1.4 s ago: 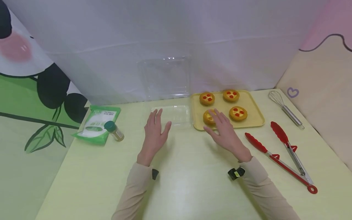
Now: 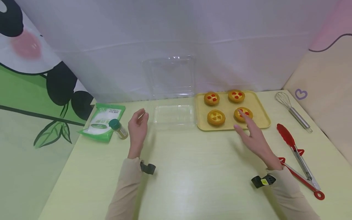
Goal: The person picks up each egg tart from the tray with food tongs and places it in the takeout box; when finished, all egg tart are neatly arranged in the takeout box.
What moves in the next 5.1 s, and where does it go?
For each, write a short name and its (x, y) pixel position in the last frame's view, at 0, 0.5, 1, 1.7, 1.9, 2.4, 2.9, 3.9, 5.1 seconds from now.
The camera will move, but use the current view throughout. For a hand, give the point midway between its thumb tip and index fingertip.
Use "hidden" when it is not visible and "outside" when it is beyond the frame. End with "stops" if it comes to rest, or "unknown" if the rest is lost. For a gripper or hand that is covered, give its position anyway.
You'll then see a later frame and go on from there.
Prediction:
red food tongs: (292, 158) (292, 158) (292, 158) (287, 155) (288, 156) (289, 144) (276, 126) (263, 125) (249, 121)
egg tart with red topping: (244, 114) (244, 114) (244, 114) (244, 114) (244, 114) (244, 114) (244, 114) (244, 114) (226, 107)
left hand: (141, 112) (139, 117) (143, 119) stops
right hand: (231, 117) (238, 119) (253, 124) (284, 150) (283, 160) (280, 152) (267, 129) (256, 131) (241, 124)

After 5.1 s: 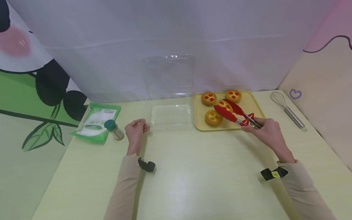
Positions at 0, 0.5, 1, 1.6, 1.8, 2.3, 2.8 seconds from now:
red food tongs: (249, 121) (223, 119) (204, 118) (183, 116) (180, 115) (177, 116) (181, 111)
egg tart with red topping: (224, 107) (198, 108) (180, 112) (162, 115) (160, 115) (159, 117) (158, 119)
right hand: (240, 124) (217, 122) (199, 126) (180, 124) (178, 121) (175, 120) (180, 118)

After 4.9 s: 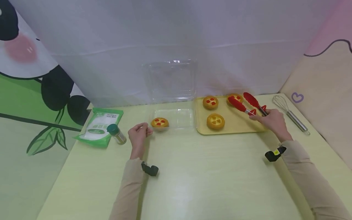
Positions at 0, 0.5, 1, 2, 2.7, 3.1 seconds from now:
red food tongs: (259, 111) (253, 110) (254, 111) (228, 116) (196, 114) (188, 113)
egg tart with red topping: (235, 100) (235, 100) (234, 102) (202, 106) (172, 110) (166, 111)
right hand: (252, 118) (246, 117) (246, 117) (222, 119) (191, 118) (183, 120)

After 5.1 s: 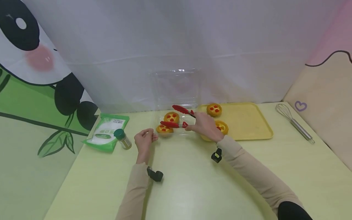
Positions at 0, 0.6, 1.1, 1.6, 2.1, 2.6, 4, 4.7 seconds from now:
red food tongs: (189, 120) (203, 119) (223, 123) (238, 129) (243, 136) (242, 136) (227, 130) (207, 123)
egg tart with yellow topping: (221, 128) (221, 128) (221, 128) (221, 128) (221, 128) (219, 126) (201, 120) (186, 119)
right hand: (184, 126) (197, 126) (215, 127) (231, 132) (238, 139) (237, 138) (221, 133) (202, 129)

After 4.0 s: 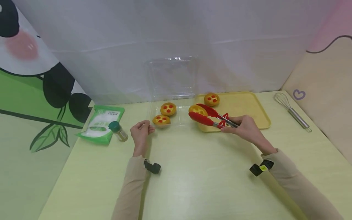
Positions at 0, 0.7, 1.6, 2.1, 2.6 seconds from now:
red food tongs: (225, 122) (204, 115) (197, 111) (197, 110) (201, 110)
egg tart with yellow topping: (198, 112) (183, 111) stops
right hand: (218, 124) (200, 121) (196, 117) (196, 115) (198, 114)

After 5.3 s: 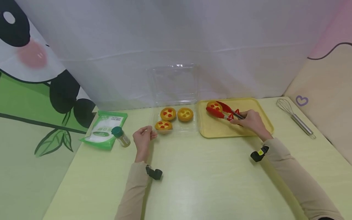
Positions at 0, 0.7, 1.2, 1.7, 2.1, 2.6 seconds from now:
red food tongs: (234, 115) (223, 117) (209, 122) (201, 121) stops
egg tart with red topping: (215, 108) (198, 108) (186, 119) (180, 121) stops
right hand: (230, 123) (216, 121) (204, 126) (198, 127) (200, 126) (201, 125)

